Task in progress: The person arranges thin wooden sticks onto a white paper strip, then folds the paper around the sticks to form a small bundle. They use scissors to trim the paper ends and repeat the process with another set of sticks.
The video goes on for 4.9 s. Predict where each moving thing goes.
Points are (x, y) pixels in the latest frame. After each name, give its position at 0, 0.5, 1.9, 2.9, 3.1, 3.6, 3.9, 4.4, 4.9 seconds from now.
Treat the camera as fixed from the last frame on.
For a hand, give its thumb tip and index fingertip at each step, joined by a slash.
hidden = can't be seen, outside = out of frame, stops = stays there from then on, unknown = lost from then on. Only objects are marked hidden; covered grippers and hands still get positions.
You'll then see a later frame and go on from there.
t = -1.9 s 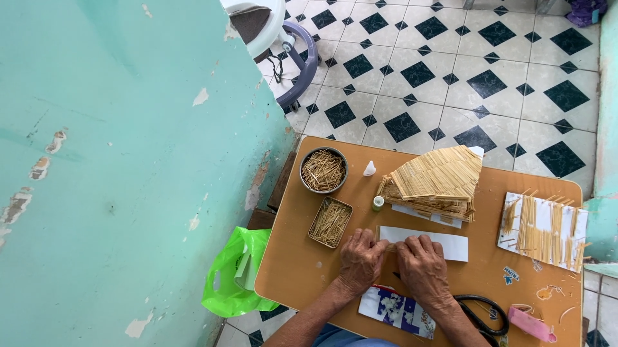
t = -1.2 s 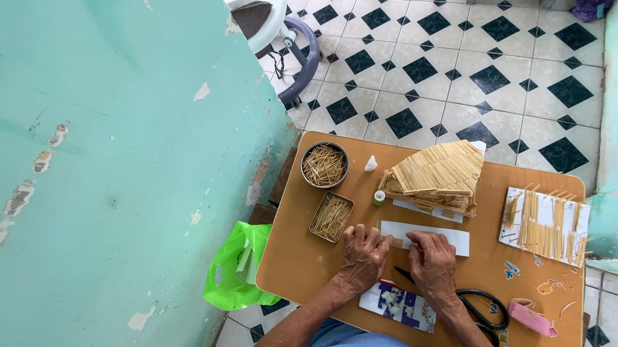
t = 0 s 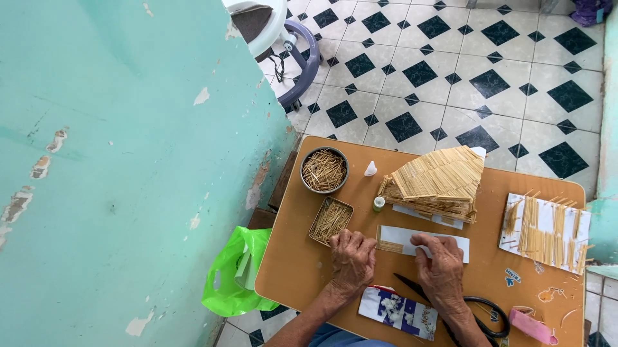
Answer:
thin wooden stick: hidden (357, 258) hidden (359, 261) (365, 262) (380, 261) (389, 258) (392, 250) (391, 250)
left hand: (370, 251)/(373, 244) (341, 259)/(347, 248) (346, 259)/(345, 262) (351, 263)/(352, 261) (357, 263)/(359, 261) (372, 259)/(372, 259) (379, 256)/(381, 256) (383, 254)/(374, 243) (381, 252)/(373, 245)
right hand: (418, 252)/(416, 238) (415, 251)/(419, 241) (360, 260)/(357, 259) (365, 262)/(366, 259) (373, 263)/(375, 260) (388, 262)/(389, 262) (397, 260)/(400, 257) (405, 242)/(405, 236) (404, 241)/(404, 237)

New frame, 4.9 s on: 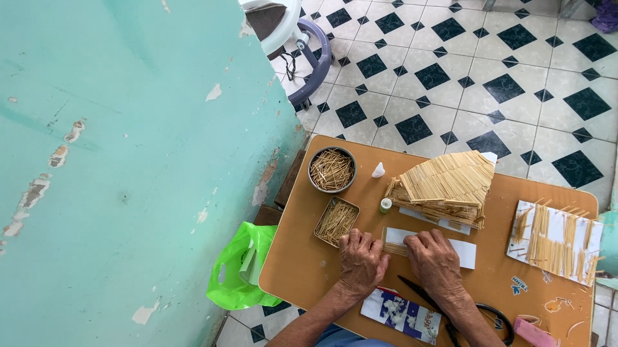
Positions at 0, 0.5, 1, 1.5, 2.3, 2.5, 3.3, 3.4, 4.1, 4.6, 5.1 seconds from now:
left hand: (386, 255)/(378, 246) (385, 254)/(378, 246) (384, 253)/(378, 246) (385, 253)/(378, 245) (384, 251)/(378, 247) (383, 251)/(379, 247) (387, 258)/(393, 239) (386, 259)/(393, 238) (383, 258)/(391, 241) (389, 260)/(398, 245) (389, 255)/(396, 248)
right hand: (409, 244)/(409, 240) (407, 245)/(405, 239) (409, 247)/(405, 240) (414, 246)/(415, 241) (401, 248)/(402, 243) (400, 247)/(402, 243) (399, 249)/(402, 242) (400, 249)/(401, 242) (409, 253)/(407, 234) (412, 260)/(410, 237) (429, 256)/(434, 234)

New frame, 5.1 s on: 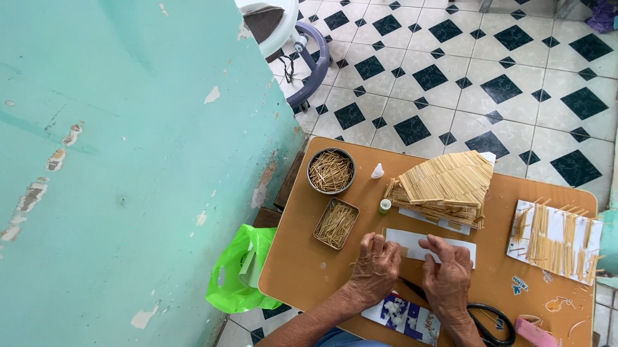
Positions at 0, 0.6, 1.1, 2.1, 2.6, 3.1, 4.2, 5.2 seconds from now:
white paper strip with sticks attached: (430, 247) (429, 244) (430, 245) (430, 248) (430, 250) (428, 250) (422, 266) (411, 274)
left hand: (388, 256)/(395, 248) (389, 260)/(397, 246) (387, 269)/(397, 242) (390, 261)/(402, 246) (388, 251)/(396, 241) (380, 246)/(383, 239) (392, 255)/(394, 233) (410, 279)/(418, 266)
right hand: (428, 256)/(433, 234) (407, 258)/(408, 238) (395, 263)/(406, 242) (430, 259)/(434, 238) (427, 254)/(428, 241) (425, 270)/(429, 236) (429, 260)/(423, 256) (433, 261)/(413, 257)

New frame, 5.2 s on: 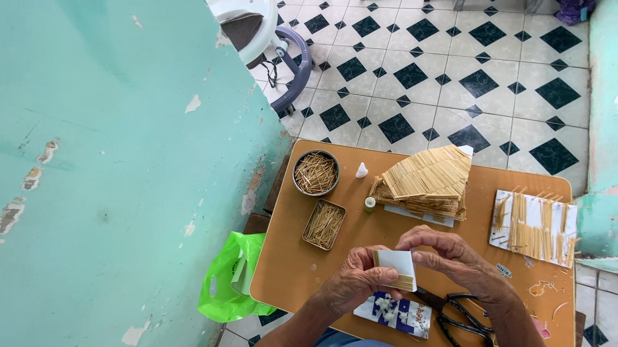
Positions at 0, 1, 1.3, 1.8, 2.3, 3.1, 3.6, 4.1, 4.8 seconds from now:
white paper strip with sticks attached: (397, 269) (389, 248) (391, 246) (390, 241) (392, 238) (418, 231) (419, 232) (419, 235) (420, 238)
large black scissors: (444, 306) (444, 306) (444, 306) (444, 305) (455, 315) (465, 285) stops
left hand: (395, 273)/(403, 261) (391, 260)/(386, 245) (393, 257)/(388, 243) (393, 252)/(384, 240) (395, 248)/(389, 240) (422, 252)/(425, 243) (425, 255)/(428, 248) (422, 259)/(426, 251) (426, 259)/(431, 258)
right hand: (416, 254)/(397, 252) (454, 288)/(453, 278) (469, 334)/(476, 308) (463, 334)/(472, 307) (469, 345)/(472, 310) (453, 323)/(481, 276) (443, 316)/(476, 279) (451, 313)/(493, 277) (449, 310)/(489, 285)

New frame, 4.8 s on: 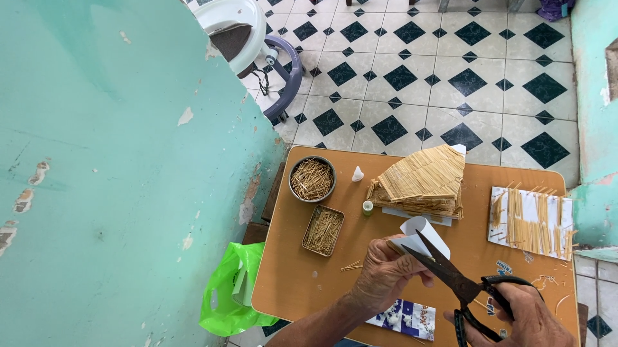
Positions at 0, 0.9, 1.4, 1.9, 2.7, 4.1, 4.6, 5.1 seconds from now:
white paper strip with sticks attached: (418, 240) (410, 239) (408, 239) (412, 242) (410, 238) (420, 269) (414, 264) (410, 245)
large black scissors: (464, 288) (455, 288) (452, 291) (452, 296) (476, 319) (461, 313) stops
left hand: (425, 260)/(430, 259) (425, 260)/(425, 258) (426, 262)/(428, 261) (428, 262)/(425, 264) (403, 257)/(415, 242) (394, 275)/(420, 269) (377, 259)/(400, 253) (374, 252)/(381, 235)
right hand: (452, 310)/(490, 283) (449, 308)/(477, 284) (442, 323)/(465, 310) (445, 303)/(463, 293) (479, 345)/(500, 321) (483, 287)/(458, 244) (443, 263)/(434, 265) (418, 242)/(420, 233)

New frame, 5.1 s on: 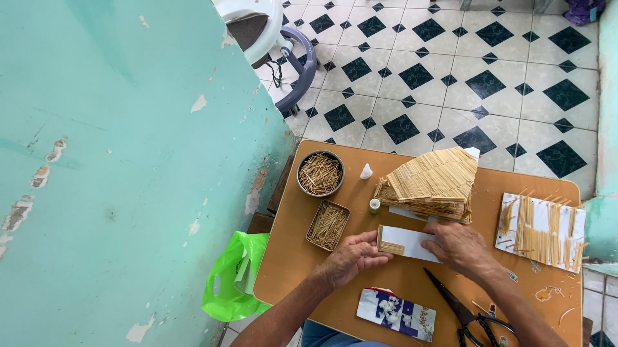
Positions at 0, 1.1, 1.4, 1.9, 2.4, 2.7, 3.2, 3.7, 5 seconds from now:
thin wooden stick: (353, 263) (353, 263) (353, 263) (353, 263) (344, 264) (343, 265) (341, 267) (338, 255) (340, 248)
left hand: (379, 250)/(387, 234) (359, 254)/(365, 249) (343, 260)/(348, 256) (338, 270)/(337, 268) (339, 263)/(337, 265) (336, 269)/(335, 269) (334, 266)/(333, 255) (345, 257)/(347, 251) (331, 244)/(334, 245)
right hand: (424, 243)/(427, 234) (429, 249)/(431, 234) (408, 256)/(407, 245) (366, 263)/(356, 257) (361, 260)/(360, 260) (355, 256)/(358, 260) (360, 257)/(357, 259) (349, 256)/(352, 256) (356, 265)/(347, 257)

